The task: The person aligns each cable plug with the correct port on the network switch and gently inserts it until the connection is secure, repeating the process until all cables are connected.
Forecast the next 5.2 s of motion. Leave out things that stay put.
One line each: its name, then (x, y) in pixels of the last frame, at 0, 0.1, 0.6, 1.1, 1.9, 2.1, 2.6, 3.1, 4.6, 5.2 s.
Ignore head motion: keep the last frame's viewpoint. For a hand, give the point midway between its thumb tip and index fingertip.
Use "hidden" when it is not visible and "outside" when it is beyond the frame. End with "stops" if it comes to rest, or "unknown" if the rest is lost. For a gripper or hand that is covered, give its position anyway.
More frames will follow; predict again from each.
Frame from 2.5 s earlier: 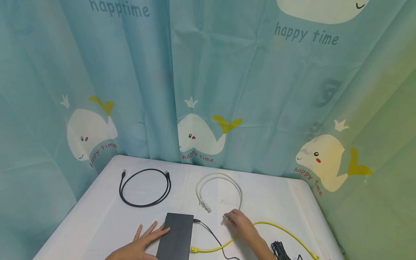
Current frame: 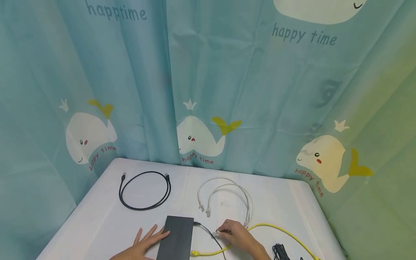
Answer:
white ethernet cable: (239, 190) (240, 191) (241, 191) (242, 194) (243, 199) (243, 199) (242, 200) (243, 201) (243, 205) (244, 205)
right hand: (217, 236) (217, 236) (215, 239) (209, 242) (203, 246) (201, 247) (198, 250) stops

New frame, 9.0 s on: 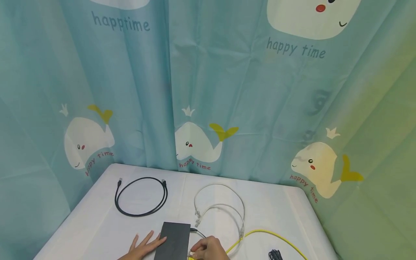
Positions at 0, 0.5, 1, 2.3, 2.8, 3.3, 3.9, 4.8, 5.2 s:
white ethernet cable: (239, 213) (238, 213) (239, 214) (239, 216) (228, 210) (233, 211) (239, 215) stops
right hand: (192, 257) (191, 257) (191, 257) (210, 229) (229, 215) (234, 210) (240, 212) (242, 215) (244, 213)

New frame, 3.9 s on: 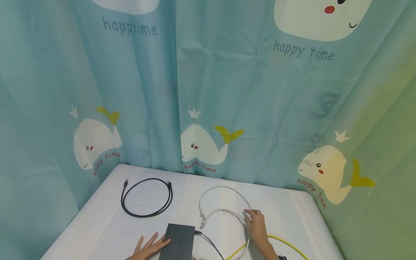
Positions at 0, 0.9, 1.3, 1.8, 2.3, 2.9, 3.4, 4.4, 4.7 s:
right hand: (245, 215) (247, 219) (249, 217) (248, 220) (240, 231) (239, 236) (240, 230) (252, 215) (252, 215)

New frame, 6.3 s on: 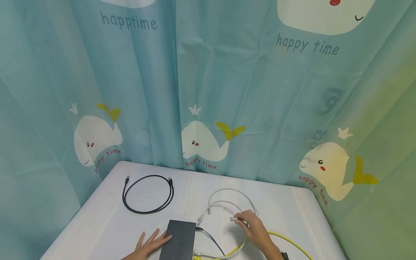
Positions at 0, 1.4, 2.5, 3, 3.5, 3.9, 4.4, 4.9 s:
light grey ethernet cable: (242, 193) (243, 202) (244, 206) (244, 207) (244, 208) stops
right hand: (234, 222) (213, 241) (205, 244) (201, 245) (199, 247) (198, 248) stops

